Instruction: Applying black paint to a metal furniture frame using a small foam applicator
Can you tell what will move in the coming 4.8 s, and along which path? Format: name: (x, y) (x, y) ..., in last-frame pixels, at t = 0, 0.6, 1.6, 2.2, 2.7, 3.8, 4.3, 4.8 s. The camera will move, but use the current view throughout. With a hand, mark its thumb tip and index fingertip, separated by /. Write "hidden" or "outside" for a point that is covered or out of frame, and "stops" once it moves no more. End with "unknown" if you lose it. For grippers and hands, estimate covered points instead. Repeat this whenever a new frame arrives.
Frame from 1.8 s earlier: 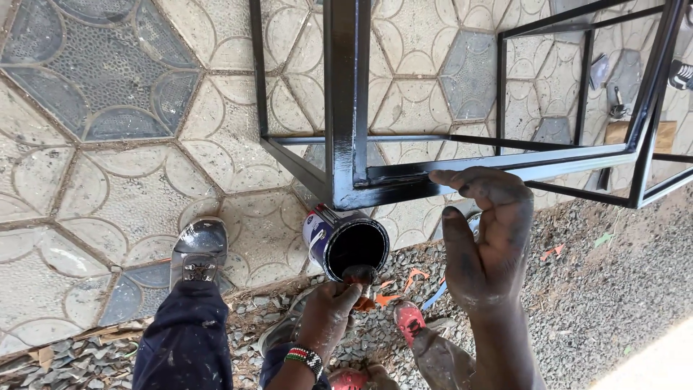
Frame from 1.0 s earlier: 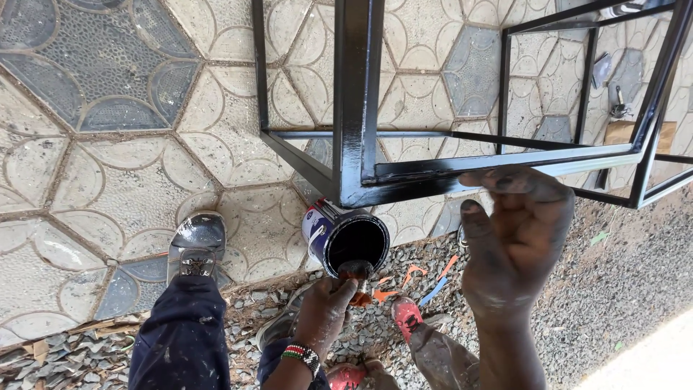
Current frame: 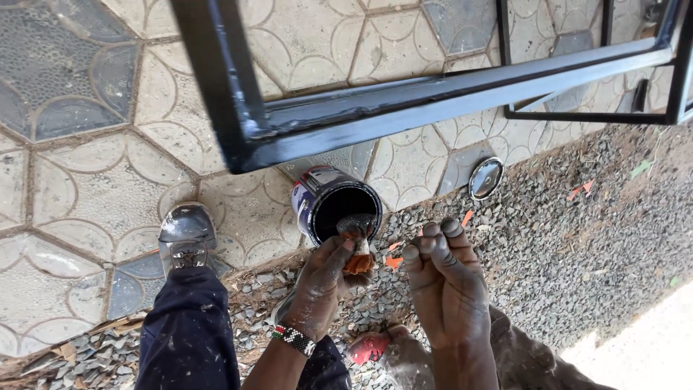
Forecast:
black foam applicator with orange grip: (357, 238) (385, 247) (406, 263) (406, 262) (345, 258) (342, 248) (359, 262) (417, 280)
paint can with white handle: (338, 208) (338, 208) (338, 208) (338, 208) (338, 208) (344, 216) (374, 233) (425, 243)
left hand: (351, 245)/(364, 240) (382, 256)/(387, 250) (409, 276)/(407, 263) (407, 276)/(405, 265) (340, 260)/(347, 270) (346, 259)/(341, 257) (364, 271)/(355, 266) (413, 296)/(400, 290)
right hand: (434, 246)/(447, 227) (459, 269)/(465, 260) (440, 294)/(448, 271) (445, 291)/(439, 282) (452, 290)/(432, 310) (331, 269)/(340, 262) (372, 287)/(372, 256) (434, 294)/(412, 284)

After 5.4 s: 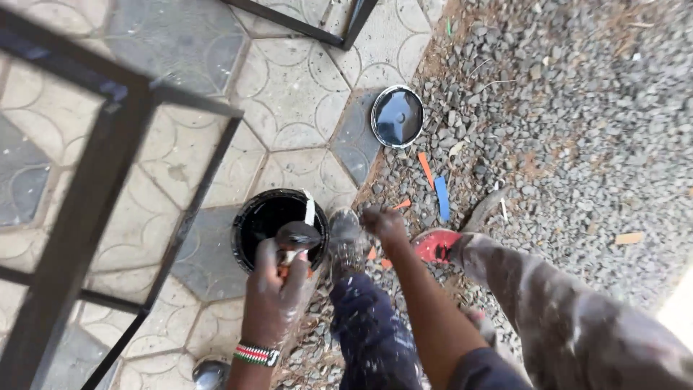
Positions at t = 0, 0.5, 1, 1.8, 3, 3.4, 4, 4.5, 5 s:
black foam applicator with orange grip: (296, 242) (307, 193) (262, 201) (268, 202) (362, 175) outside outside outside outside
paint can with white handle: (279, 230) (313, 179) (310, 191) (320, 181) (319, 161) stops
round metal paint can lid: (396, 117) (396, 117) (396, 116) (403, 116) (320, 174) (320, 174) hidden hidden hidden
left hand: (299, 257)/(288, 250) (318, 203)/(301, 201) (277, 206)/(268, 203) (306, 207)/(292, 212) (385, 184)/(382, 187) outside outside outside outside
right hand: (365, 207)/(363, 218) (399, 143)/(393, 139) (412, 176)/(390, 165) (448, 140)/(433, 156) (453, 138)/(472, 175) outside outside outside outside

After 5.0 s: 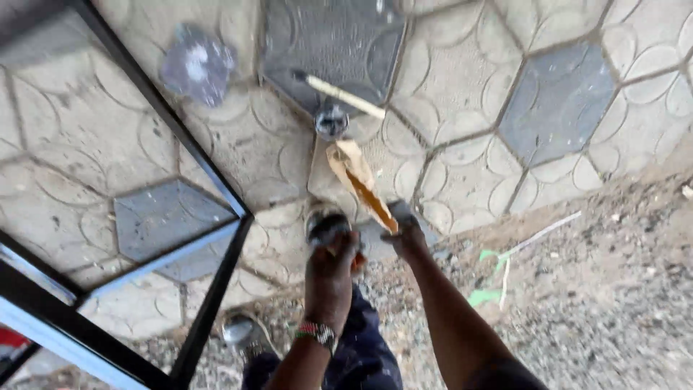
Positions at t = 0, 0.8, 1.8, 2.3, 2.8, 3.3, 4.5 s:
black foam applicator with orange grip: (330, 233) (262, 213) (255, 206) (264, 219) (197, 143) outside (299, 150)
folded dark sandpaper: (400, 213) (378, 138) (296, 219) (304, 240) (253, 163) outside (333, 140)
square paint-speckled sandpaper: (198, 65) (198, 65) (257, 183) (254, 195) (207, 122) outside (294, 158)
tan piece of paper: (360, 184) (360, 184) (360, 184) (359, 177) outside outside hidden
small paint-stained cup: (331, 121) (331, 121) (331, 121) (331, 121) hidden hidden (311, 61)
thin wooden brush with black tip: (341, 94) (341, 94) (341, 94) (341, 94) (341, 94) hidden (323, 46)
left hand: (355, 235)/(358, 258) (291, 206)/(302, 214) (277, 209)/(273, 197) (286, 234)/(280, 231) (219, 164)/(224, 165) outside (316, 151)/(309, 146)
right hand: (382, 237)/(396, 218) (356, 132)/(370, 115) (286, 181)/(287, 176) (370, 199)/(377, 209) outside outside (324, 45)/(327, 33)

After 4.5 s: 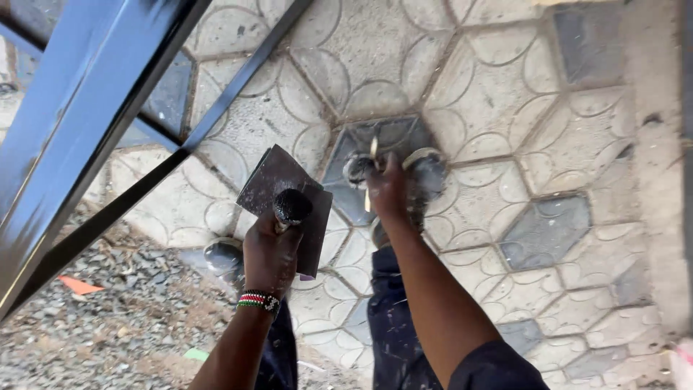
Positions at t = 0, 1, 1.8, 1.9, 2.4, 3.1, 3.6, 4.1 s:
black foam applicator with orange grip: (291, 208) (332, 158) hidden hidden hidden hidden hidden hidden
folded dark sandpaper: (314, 236) (468, 239) hidden hidden hidden hidden hidden hidden
square paint-speckled sandpaper: (273, 184) (476, 142) hidden hidden hidden hidden hidden hidden
small paint-stained cup: (360, 170) (671, 216) hidden hidden hidden hidden hidden hidden
thin wooden brush with black tip: (371, 168) outside hidden hidden hidden hidden hidden hidden
left hand: (299, 226)/(298, 214) (364, 168)/(356, 170) unknown
right hand: (372, 168)/(380, 166) (527, 183)/(543, 158) unknown

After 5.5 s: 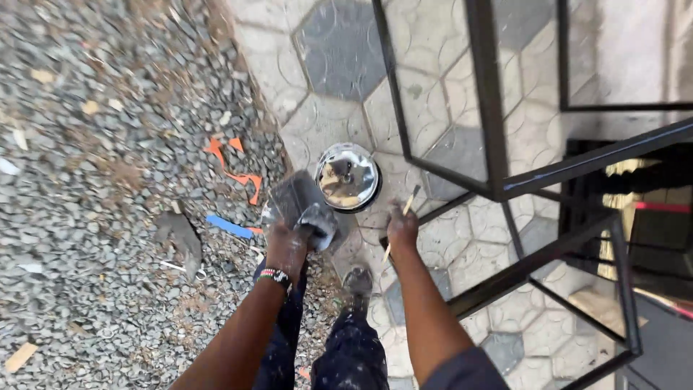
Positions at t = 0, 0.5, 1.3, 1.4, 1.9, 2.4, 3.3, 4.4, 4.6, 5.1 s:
folded dark sandpaper: (305, 195) (282, 191) (278, 193) (278, 191) (284, 191) (250, 184) hidden hidden hidden hidden
square paint-speckled sandpaper: (287, 200) (265, 197) (260, 200) (260, 199) (267, 199) (230, 194) hidden hidden hidden hidden
small paint-stained cup: (316, 226) (292, 216) (289, 216) (289, 217) (298, 213) (264, 208) hidden hidden hidden hidden
thin wooden brush with black tip: (402, 220) (381, 217) (377, 144) (378, 149) (370, 149) (396, 177) hidden hidden hidden hidden
left hand: (294, 245)/(295, 248) (295, 226)/(288, 220) (289, 220)/(278, 227) (291, 221)/(279, 226) (303, 226)/(291, 224) (261, 222)/(254, 223) unknown
right hand: (393, 209)/(390, 212) (374, 219)/(378, 211) (365, 160)/(370, 147) (364, 162)/(370, 150) (376, 162)/(382, 153) (393, 184)/(384, 165) unknown

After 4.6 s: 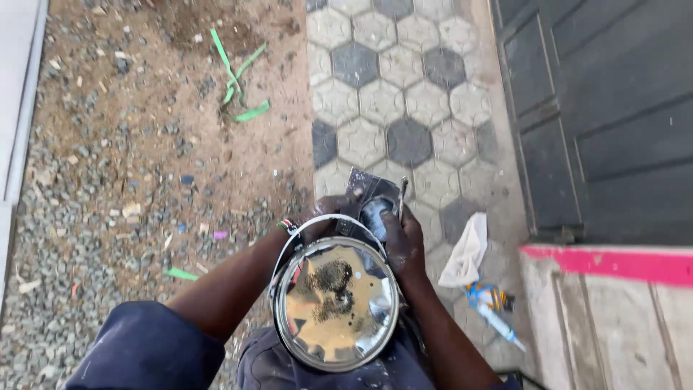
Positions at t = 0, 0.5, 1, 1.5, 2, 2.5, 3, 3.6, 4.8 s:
paint can with white handle: (336, 303) (358, 105) outside outside outside outside outside outside outside
round metal paint can lid: (337, 304) (359, 104) outside outside outside outside outside outside outside
folded dark sandpaper: (381, 191) (393, 7) outside outside outside outside hidden hidden hidden
square paint-speckled sandpaper: (363, 184) (371, 4) outside outside outside outside outside outside outside
small paint-stained cup: (378, 216) (388, 20) outside outside outside outside outside outside outside
thin wooden brush with black tip: (402, 199) outside outside outside outside outside outside outside outside
left hand: (358, 207)/(369, 211) (362, 32)/(378, 32) outside outside outside outside outside outside outside
right hand: (385, 210)/(382, 200) outside outside outside outside outside outside outside outside

